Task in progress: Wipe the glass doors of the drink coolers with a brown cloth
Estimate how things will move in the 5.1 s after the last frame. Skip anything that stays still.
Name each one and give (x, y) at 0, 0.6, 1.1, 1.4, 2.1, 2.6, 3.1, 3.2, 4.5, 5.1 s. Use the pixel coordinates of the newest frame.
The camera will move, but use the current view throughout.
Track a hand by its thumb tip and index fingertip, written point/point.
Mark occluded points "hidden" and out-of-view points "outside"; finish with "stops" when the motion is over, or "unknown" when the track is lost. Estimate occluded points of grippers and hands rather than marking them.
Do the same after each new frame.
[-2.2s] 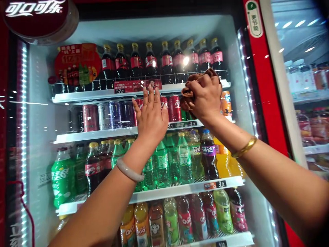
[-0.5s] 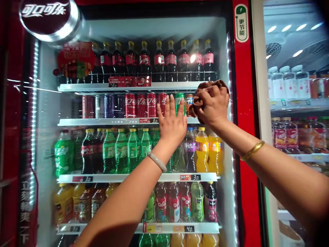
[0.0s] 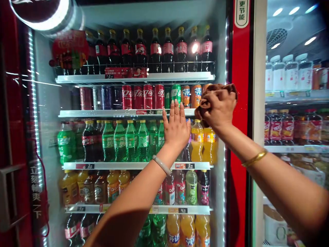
brown cloth: (215, 100) (205, 119) (211, 128) (211, 154) (191, 146) (183, 143) (169, 143) (158, 141) (156, 131) (153, 139)
left hand: (188, 121)/(182, 103) (190, 135)/(187, 117) (190, 145)/(187, 127) (190, 146)/(187, 129) (171, 150)/(171, 133) (181, 159)/(187, 138) (165, 143)/(166, 137) (151, 137)/(155, 131) (161, 141)/(163, 134) (157, 146)/(158, 140)
right hand: (204, 106)/(206, 97) (194, 123)/(195, 116) (198, 131)/(199, 125) (201, 157)/(204, 149) (182, 152)/(180, 144) (177, 164)/(175, 149) (183, 141)/(179, 133) (177, 140)/(173, 129) (172, 145)/(174, 131) (165, 148)/(171, 133)

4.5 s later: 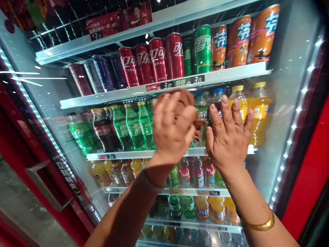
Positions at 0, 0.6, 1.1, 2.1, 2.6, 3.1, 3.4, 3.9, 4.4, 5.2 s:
brown cloth: (182, 110) (178, 123) (158, 134) (147, 153) (135, 152) (132, 142) (113, 149) (130, 155) (120, 144) (102, 152)
left hand: (191, 124)/(195, 113) (185, 132)/(188, 124) (166, 142)/(166, 135) (151, 159)/(150, 156) (142, 158)/(141, 156) (141, 150)/(139, 146) (119, 149)/(114, 143) (135, 159)/(133, 155) (127, 152)/(126, 148) (107, 156)/(104, 151)
right hand: (206, 128)/(213, 106) (196, 133)/(208, 111) (183, 143)/(179, 125) (167, 146)/(156, 130) (149, 137)/(141, 119) (150, 138)/(144, 120) (150, 140)/(138, 123) (151, 141)/(138, 124) (138, 141)/(121, 127) (133, 145)/(116, 130)

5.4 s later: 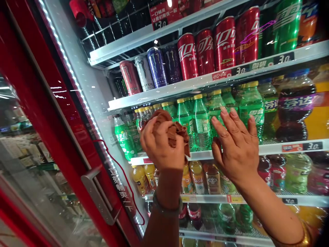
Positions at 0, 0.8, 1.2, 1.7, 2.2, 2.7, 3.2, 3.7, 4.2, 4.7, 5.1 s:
brown cloth: (169, 132) (156, 143) (135, 142) (154, 147) (139, 167) (136, 186) (148, 186) (157, 190) (162, 189) (168, 195) (181, 197)
left hand: (172, 135)/(173, 126) (165, 151)/(166, 145) (140, 146)/(138, 137) (160, 156)/(159, 148) (147, 173)/(145, 167) (141, 187)/(138, 182) (155, 192)/(155, 190) (163, 199)/(164, 199) (170, 197)/(171, 198) (176, 200)/(176, 197) (189, 203)/(193, 203)
right hand: (213, 140)/(215, 119) (173, 151)/(166, 133) (173, 154)/(164, 139) (172, 154)/(162, 140) (158, 157)/(149, 141) (158, 159)/(147, 145) (165, 187)/(156, 175) (170, 198)/(163, 185) (177, 198)/(166, 186) (196, 195)/(188, 181) (208, 198)/(202, 186)

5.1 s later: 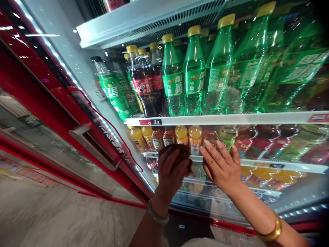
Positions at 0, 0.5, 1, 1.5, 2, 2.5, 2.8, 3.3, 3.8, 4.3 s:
brown cloth: (176, 157) (199, 163) (218, 162) (230, 158) (252, 149) (244, 146) (257, 171) (267, 170) (299, 162) outside
left hand: (183, 162)/(188, 162) (208, 168)/(214, 170) (228, 170)/(238, 171) (244, 168)/(255, 168) (257, 160)/(269, 156) (255, 157)/(270, 149) (265, 178)/(282, 176) (277, 178)/(299, 176) (312, 175)/outside outside
right hand: (203, 159)/(201, 149) (227, 160)/(227, 149) (239, 163)/(244, 150) (266, 155)/(283, 139) (269, 157)/(281, 141) (281, 158)/(297, 146) (285, 160)/(301, 147) (298, 163)/(313, 148) (325, 162)/outside outside

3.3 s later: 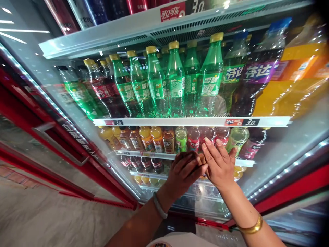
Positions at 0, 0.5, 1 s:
brown cloth: (189, 163) (205, 156) (224, 147)
left hand: (196, 169)/(204, 166) (213, 166)/(222, 163) (228, 158)/(235, 152)
right hand: (206, 157)/(203, 145) (222, 156)/(221, 146) (234, 157)/(232, 148)

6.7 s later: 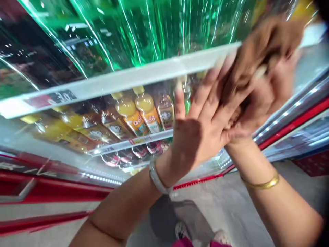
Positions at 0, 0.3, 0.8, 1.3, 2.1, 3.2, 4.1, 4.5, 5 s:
brown cloth: (257, 65) (250, 101) (226, 91) (227, 95) (207, 89) (181, 128) (183, 126) (190, 129) (188, 133)
left hand: (245, 136)/(244, 90) (234, 147)/(240, 109) (211, 140)/(200, 102) (204, 133)/(179, 92) (204, 140)/(180, 101) (164, 139)/(155, 113) (163, 137)/(164, 114) (168, 140)/(169, 120) (173, 145)/(170, 128)
right hand: (229, 112)/(235, 94) (224, 116)/(242, 101) (203, 116)/(217, 99) (209, 115)/(222, 95) (188, 113)/(192, 94) (172, 138)/(167, 133) (172, 140)/(169, 133) (187, 139)/(177, 134) (185, 146)/(177, 143)

